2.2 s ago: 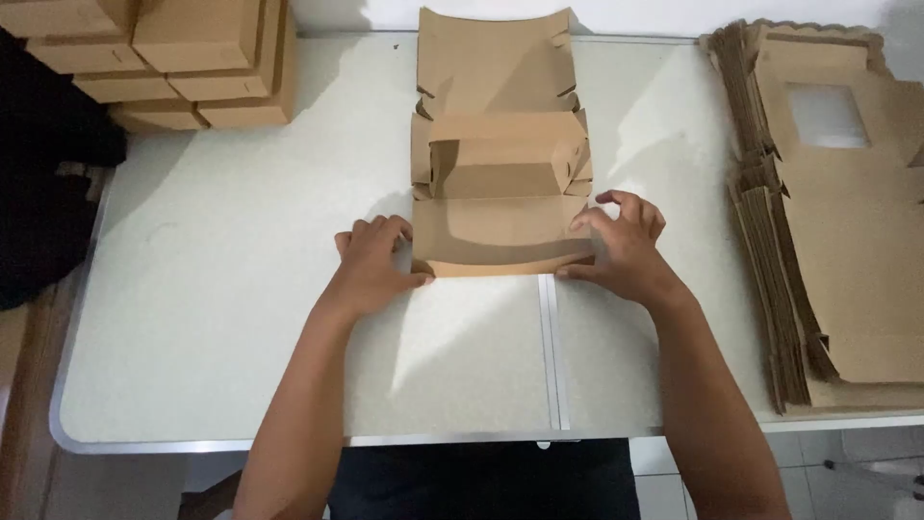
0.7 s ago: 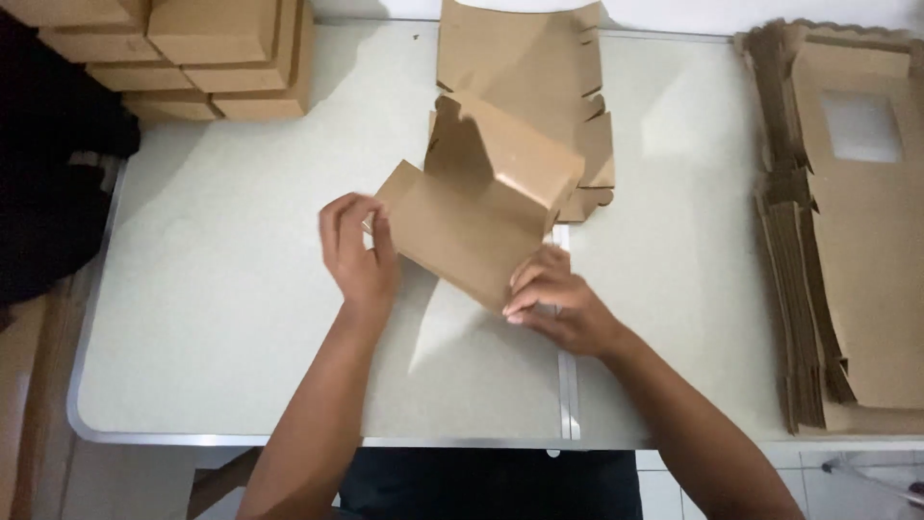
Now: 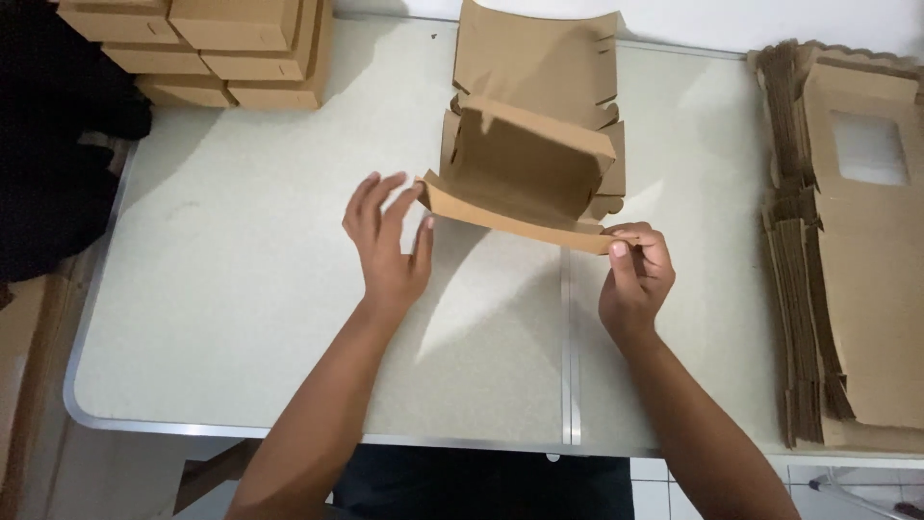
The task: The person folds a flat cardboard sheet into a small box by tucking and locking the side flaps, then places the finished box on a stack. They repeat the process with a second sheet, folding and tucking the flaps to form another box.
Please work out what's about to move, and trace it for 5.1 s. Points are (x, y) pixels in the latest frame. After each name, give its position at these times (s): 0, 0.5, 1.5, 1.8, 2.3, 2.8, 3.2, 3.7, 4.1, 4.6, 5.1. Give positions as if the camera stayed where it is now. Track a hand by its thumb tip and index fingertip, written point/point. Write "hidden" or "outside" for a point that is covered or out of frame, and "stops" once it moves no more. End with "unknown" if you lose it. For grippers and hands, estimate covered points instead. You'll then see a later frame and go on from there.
partly folded brown cardboard box: (520, 176) (535, 180) (541, 179) (543, 178) (565, 201) (510, 198) (507, 206) (521, 186) (512, 188) stops
left hand: (428, 212)/(422, 188) (453, 223)/(459, 187) (464, 227)/(466, 191) (461, 225)/(476, 188) (495, 250)/(497, 206) (482, 269)/(472, 250) (497, 296)/(512, 275) (510, 272)/(516, 272) (526, 275)/(517, 281) (524, 271)/(519, 277) (532, 280)/(526, 281)
right hand: (621, 242)/(617, 242) (624, 239)/(618, 237) (620, 233)/(612, 232) (626, 230)/(621, 228) (693, 237)/(681, 235) (641, 239)/(696, 208) (555, 298)/(539, 279) (550, 284)/(546, 282) (566, 275)/(559, 278) (552, 267)/(545, 274) (541, 274)/(538, 282)

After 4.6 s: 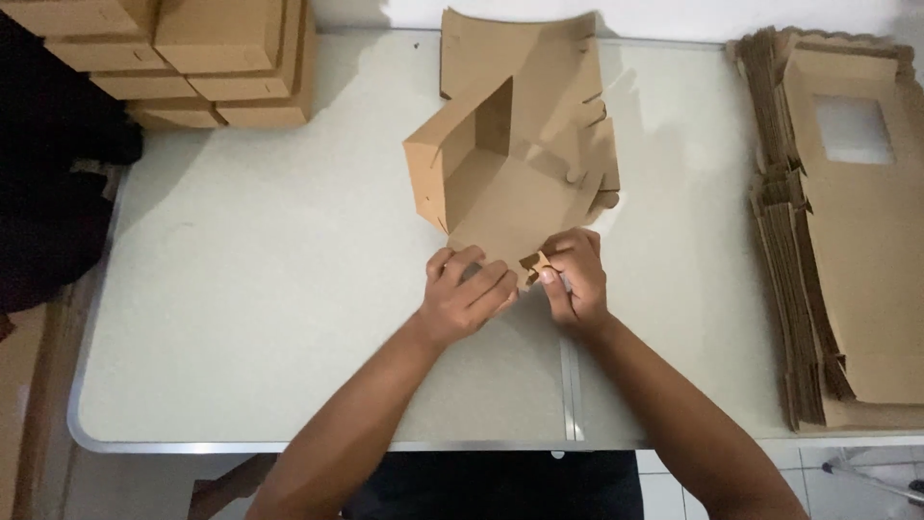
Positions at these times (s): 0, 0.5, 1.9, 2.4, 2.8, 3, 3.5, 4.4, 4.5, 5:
partly folded brown cardboard box: (498, 185) (499, 188) (498, 177) (501, 176) (501, 177) (497, 177) (496, 173) (511, 177) (506, 174) (522, 184)
left hand: (518, 273)/(513, 279) (527, 281)/(521, 282) (515, 266)/(514, 263) (517, 269)/(517, 268) (517, 272)/(519, 268) (516, 268)/(517, 268) (521, 262)/(522, 261) (517, 259)/(515, 260) stops
right hand: (545, 267)/(539, 274) (535, 275)/(533, 282) (532, 269)/(523, 241) (533, 266)/(521, 245) (532, 268)/(522, 246) (533, 266)/(520, 249) (533, 260)/(519, 247) (523, 267)/(521, 255) (521, 263)/(521, 255) (525, 267)/(515, 263)

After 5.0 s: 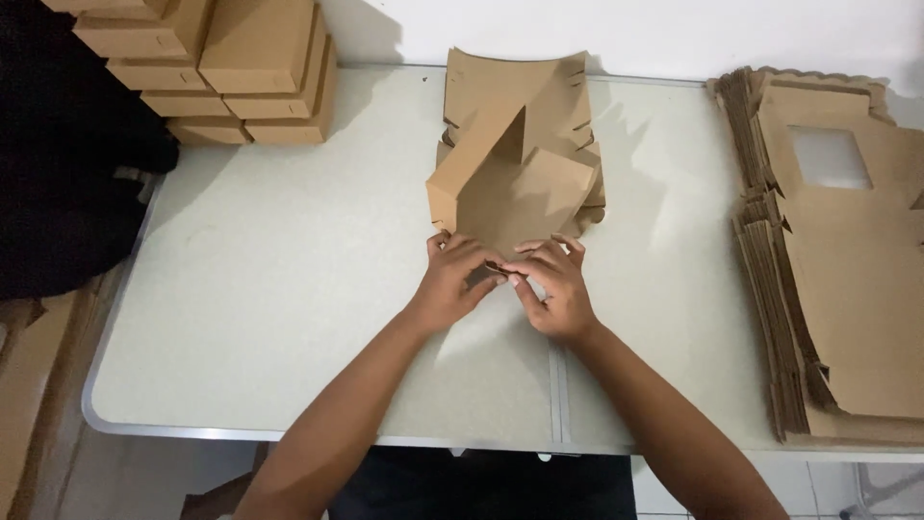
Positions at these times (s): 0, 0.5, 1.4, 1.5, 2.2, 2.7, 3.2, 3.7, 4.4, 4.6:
partly folded brown cardboard box: (511, 196) (511, 196) (497, 188) (497, 189) (486, 185) (484, 182) (484, 182) (486, 186) (472, 213) (468, 209)
left hand: (504, 280)/(505, 264) (503, 282)/(504, 275) (502, 271)/(503, 273) (502, 273)/(504, 276) (496, 269)/(500, 271) (496, 269)/(500, 269) (496, 266)/(500, 266) (495, 272)/(502, 269) (397, 256)/(413, 264) (358, 253)/(374, 251)
right hand: (513, 272)/(503, 267) (511, 279)/(509, 275) (511, 274)/(512, 274) (509, 274)/(512, 273) (506, 270)/(510, 272) (505, 271)/(506, 268) (504, 272)/(506, 268) (504, 277)/(506, 273) (532, 249)/(571, 195) (533, 252)/(553, 214)

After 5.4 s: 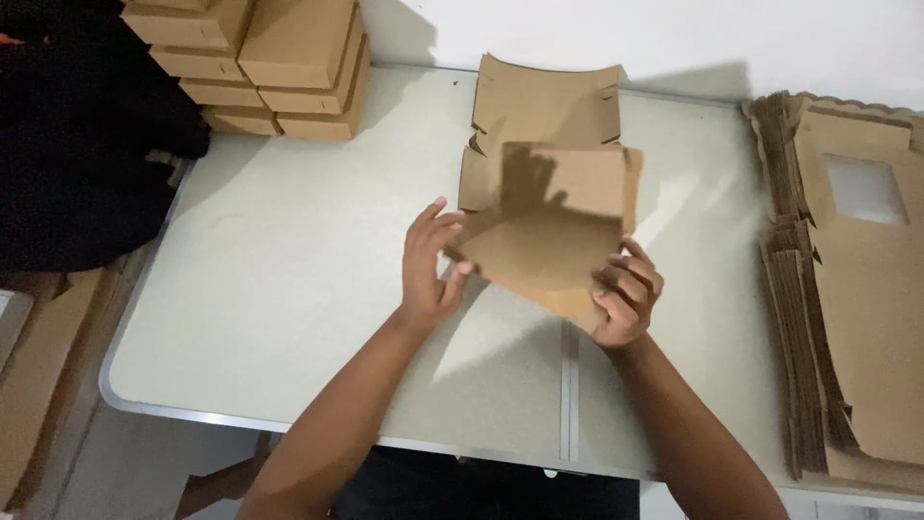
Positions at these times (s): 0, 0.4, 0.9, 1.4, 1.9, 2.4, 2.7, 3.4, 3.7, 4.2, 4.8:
partly folded brown cardboard box: (552, 234) (568, 201) (564, 200) (569, 203) (575, 205) (569, 206) (575, 206) (581, 212) (583, 204) (583, 197) (577, 198)
left hand: (471, 266)/(460, 228) (518, 301)/(505, 253) (507, 272)/(509, 269) (506, 269)/(507, 266) (513, 272)/(510, 272) (500, 262)/(498, 267) (510, 269)/(509, 274) (517, 285)/(524, 288) (524, 278)/(530, 278) (523, 277)/(528, 277) (515, 275)/(527, 274)
right hand: (587, 291)/(597, 292) (548, 265)/(550, 266) (539, 279)/(533, 272) (544, 266)/(540, 261) (538, 267)/(545, 265) (529, 276)/(536, 277) (529, 280)/(533, 289) (530, 303)/(528, 301) (528, 296)/(528, 297) (530, 285)/(531, 289) (529, 290)/(528, 288)

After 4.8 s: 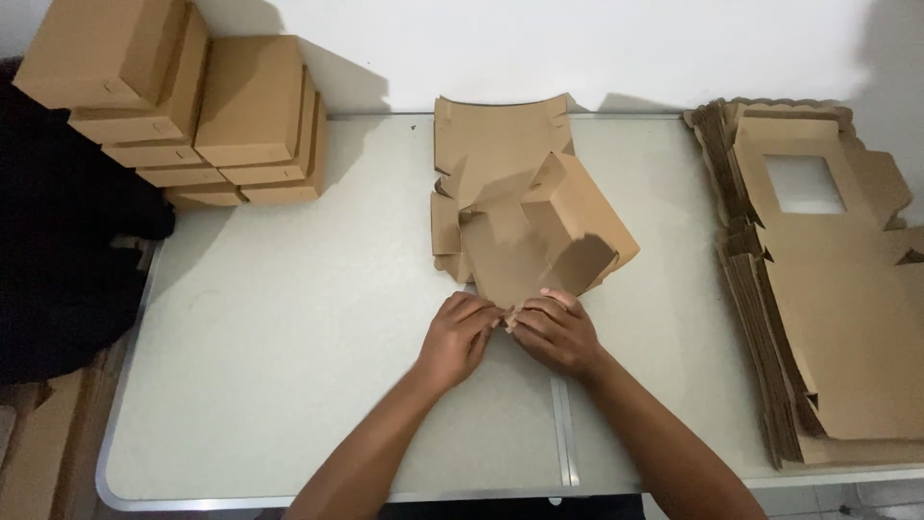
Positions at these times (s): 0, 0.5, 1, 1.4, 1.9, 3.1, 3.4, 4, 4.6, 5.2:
partly folded brown cardboard box: (541, 238) (537, 239) (542, 249) (545, 255) (555, 255) (545, 233) stops
left hand: (494, 319)/(505, 316) (499, 321)/(503, 320) (495, 318)/(497, 326) (495, 321)/(500, 331) (501, 332)/(512, 328) (500, 313)/(508, 308) (498, 314)/(506, 311) (498, 314)/(506, 313) (505, 313)/(509, 313) (506, 319)/(518, 291)

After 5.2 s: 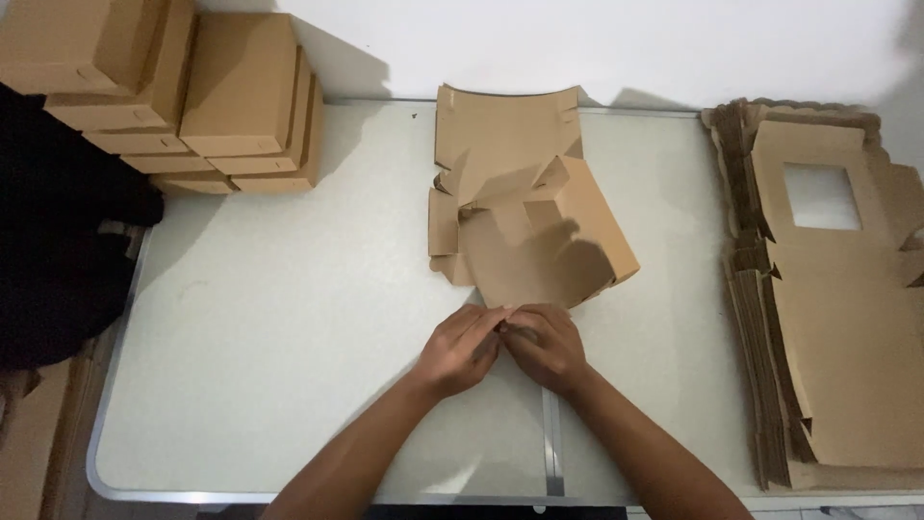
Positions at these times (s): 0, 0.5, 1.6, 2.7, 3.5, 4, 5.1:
partly folded brown cardboard box: (544, 243) (541, 256) (545, 262) (539, 247) (520, 248) (531, 237) (542, 249)
left hand: (500, 332)/(513, 305) (499, 338)/(514, 322) (498, 332)/(509, 325) (491, 333)/(499, 325) (454, 305)/(462, 283) (476, 317)/(500, 312) (505, 359)/(491, 336)
right hand: (502, 333)/(501, 335) (508, 338)/(510, 342) (502, 340)/(500, 340) (506, 335)/(498, 332) (512, 318)/(513, 305) (502, 322)/(495, 304) (517, 319)/(508, 317)

